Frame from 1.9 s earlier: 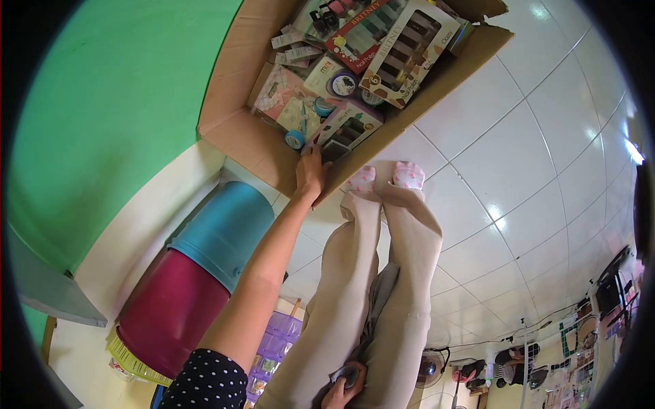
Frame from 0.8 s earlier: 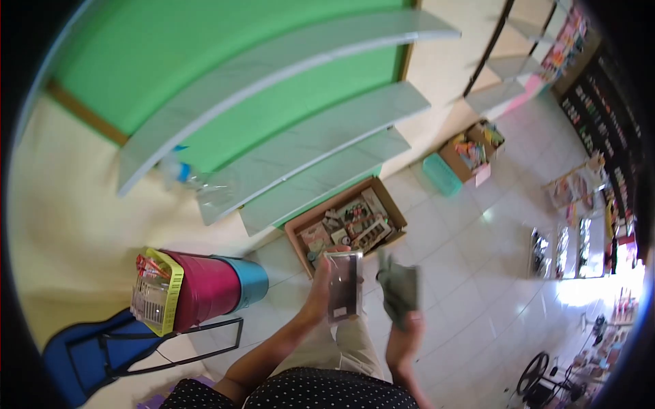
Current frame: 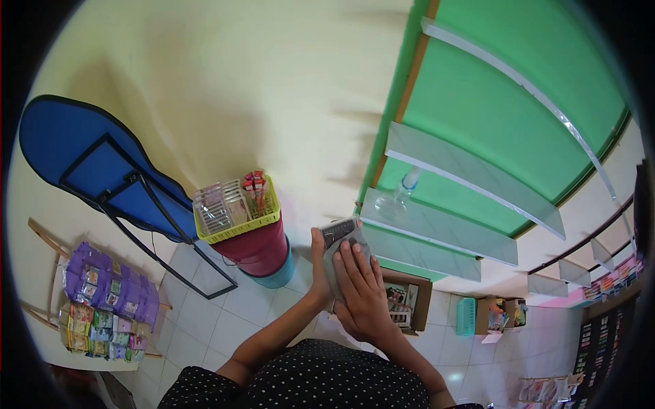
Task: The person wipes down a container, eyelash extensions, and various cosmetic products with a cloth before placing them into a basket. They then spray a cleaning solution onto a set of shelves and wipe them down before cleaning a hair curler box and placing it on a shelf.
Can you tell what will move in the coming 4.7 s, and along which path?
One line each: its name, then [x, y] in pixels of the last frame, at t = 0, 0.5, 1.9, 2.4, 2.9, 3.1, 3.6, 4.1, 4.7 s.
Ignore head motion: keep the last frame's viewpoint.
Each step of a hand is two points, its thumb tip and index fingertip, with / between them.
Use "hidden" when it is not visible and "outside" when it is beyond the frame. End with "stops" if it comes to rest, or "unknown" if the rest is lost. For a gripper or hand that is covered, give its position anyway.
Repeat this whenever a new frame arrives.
clear eyelash extension case: [339, 245] [299, 223] [249, 217] [279, 224] [298, 233] [262, 206] [259, 200] [262, 203] [263, 206]
gray cleaning cloth: [345, 261] [337, 241] [249, 272] [282, 194] [303, 254] [337, 274] [335, 280] [348, 283] [393, 304]
left hand: [308, 229]/[356, 227] [254, 188]/[310, 189] [205, 188]/[261, 182] [233, 195]/[281, 187] [293, 216]/[294, 203] [268, 199]/[263, 189] [260, 195]/[259, 187] [259, 201]/[261, 193] [412, 204]/[409, 179]
right hand: [340, 299]/[340, 253] [341, 250]/[328, 234] [215, 313]/[186, 322] [287, 214]/[293, 189] [321, 240]/[316, 232] [356, 256]/[352, 268] [365, 271]/[359, 280] [369, 277]/[362, 283] [411, 295]/[404, 302]

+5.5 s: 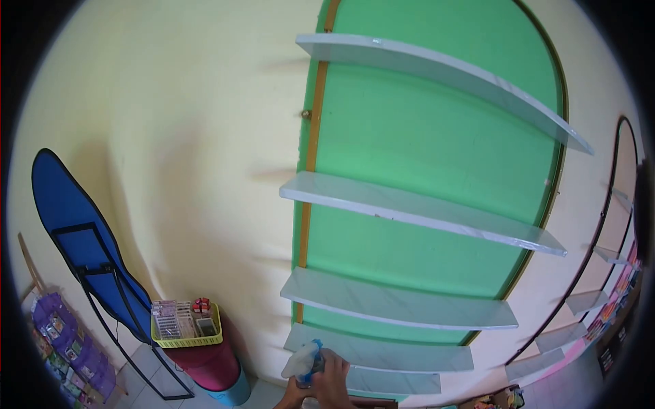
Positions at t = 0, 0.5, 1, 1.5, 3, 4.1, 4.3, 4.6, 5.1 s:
gray cleaning cloth: [308, 387] [309, 353] [263, 343] [273, 347] [292, 354] [293, 370] [297, 370] [299, 372] [290, 371]
clear spray bottle with blue nozzle: [305, 374] [383, 352] [418, 189] [474, 203] [437, 325] [469, 340] [487, 346] [505, 350] [480, 370]
left hand: [323, 393]/[318, 369] [326, 378]/[316, 366] [273, 364]/[272, 365] [280, 362]/[277, 364] [296, 372]/[293, 373] [298, 385]/[294, 386] [300, 387]/[297, 387] [302, 389]/[297, 389] [293, 387]/[289, 389]
right hand: [303, 375]/[318, 356] [367, 353]/[388, 320] [374, 178]/[374, 187] [436, 196]/[432, 202] [420, 307]/[413, 298] [450, 323]/[445, 322] [470, 329]/[467, 327] [496, 328]/[494, 329] [481, 349]/[479, 340]

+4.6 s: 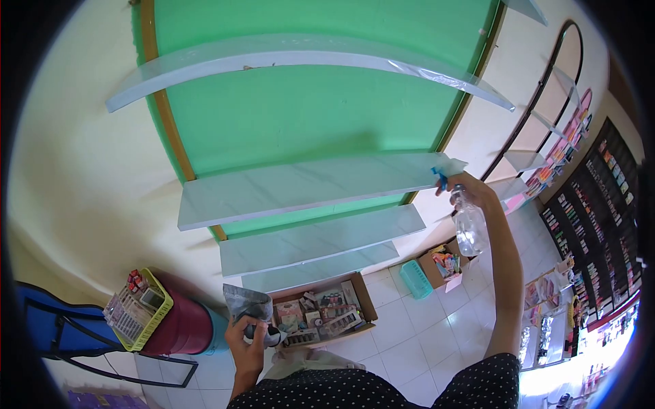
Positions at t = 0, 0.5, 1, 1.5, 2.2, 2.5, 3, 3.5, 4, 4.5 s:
gray cleaning cloth: [250, 309] [241, 311] [218, 329] [230, 321] [245, 317] [246, 318] [247, 330] [242, 343] [268, 329] [273, 325]
clear spray bottle with blue nozzle: [465, 212] [442, 236] [275, 304] [325, 289] [377, 274] [406, 262] [301, 318] [307, 307] [355, 295] [368, 294]
left hand: [264, 326]/[260, 328] [255, 328]/[252, 331] [234, 341]/[234, 345] [243, 334]/[242, 340] [260, 332]/[258, 336] [260, 334]/[257, 338] [261, 343]/[259, 347] [256, 355]/[255, 359] [277, 342]/[274, 347] [281, 338]/[277, 343]
right hand: [448, 187]/[444, 188] [436, 212]/[430, 201] [257, 289]/[258, 278] [312, 273]/[314, 268] [371, 256]/[370, 249] [402, 244]/[401, 240] [288, 308]/[290, 294] [293, 294]/[296, 283] [350, 277]/[352, 274] [363, 277]/[368, 270]

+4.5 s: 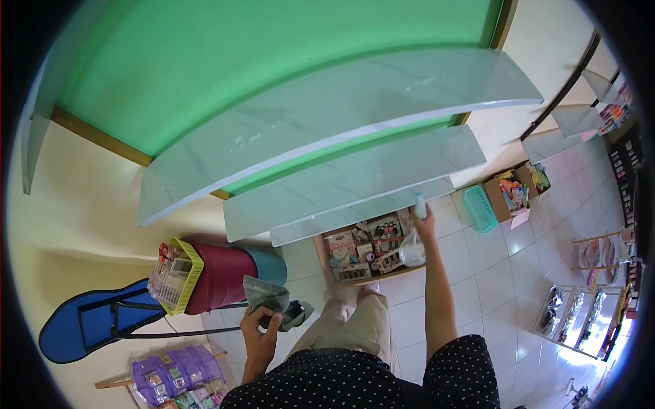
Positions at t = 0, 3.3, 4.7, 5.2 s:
gray cleaning cloth: [271, 301] [294, 263] [225, 357] [111, 301]
clear spray bottle with blue nozzle: [414, 237] hidden [161, 307] [161, 301]
left hand: [278, 316]/[275, 321] [311, 293]/[310, 285] [228, 359]/[221, 353] [121, 332]/[76, 291]

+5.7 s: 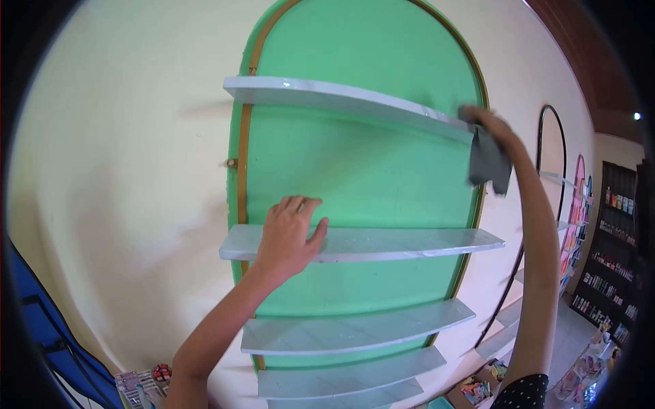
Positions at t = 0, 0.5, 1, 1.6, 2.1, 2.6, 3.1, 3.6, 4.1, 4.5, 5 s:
gray cleaning cloth: [488, 158] [431, 152] [306, 137] [299, 140] [293, 142] [318, 153] [470, 170] [511, 182] [463, 153] [328, 74] [245, 101]
left hand: [322, 221]/[319, 202] [320, 227]/[310, 217] [322, 228]/[303, 226] [322, 231]/[304, 235] [320, 230]/[303, 227] [314, 229]/[298, 220] [296, 220]/[281, 220] stops
right hand: [468, 108]/[472, 120] [384, 83]/[405, 105] [269, 67]/[296, 88] [272, 66]/[297, 83] [272, 69]/[289, 85] [279, 69]/[292, 85] [463, 116]/[460, 127] [498, 136]/[495, 133] [423, 102]/[426, 111] [369, 53]/[372, 62] [251, 70]/[266, 86]

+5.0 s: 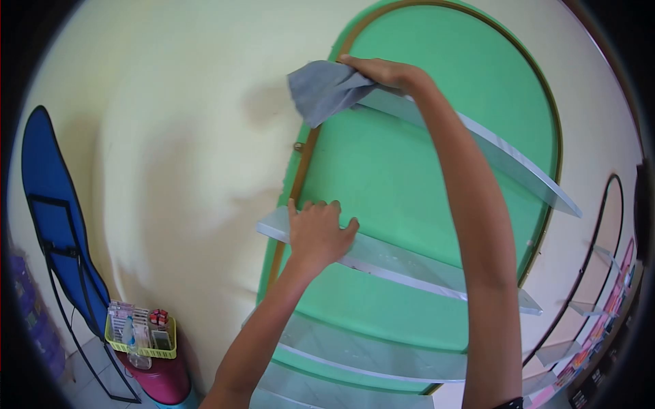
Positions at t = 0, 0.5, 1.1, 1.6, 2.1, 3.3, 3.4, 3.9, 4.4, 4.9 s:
gray cleaning cloth: [327, 89] [306, 97] [339, 99] [347, 98] [346, 105] [578, 239] [567, 217] [551, 217] [521, 236] [591, 211]
right hand: [338, 59]/[351, 82] [320, 64]/[340, 79] [345, 65]/[350, 71] [356, 70]/[361, 79] [351, 62]/[360, 79] [570, 211]/[563, 211] [561, 193]/[554, 193] [547, 189]/[546, 181] [530, 220]/[543, 209] [586, 190]/[590, 173]

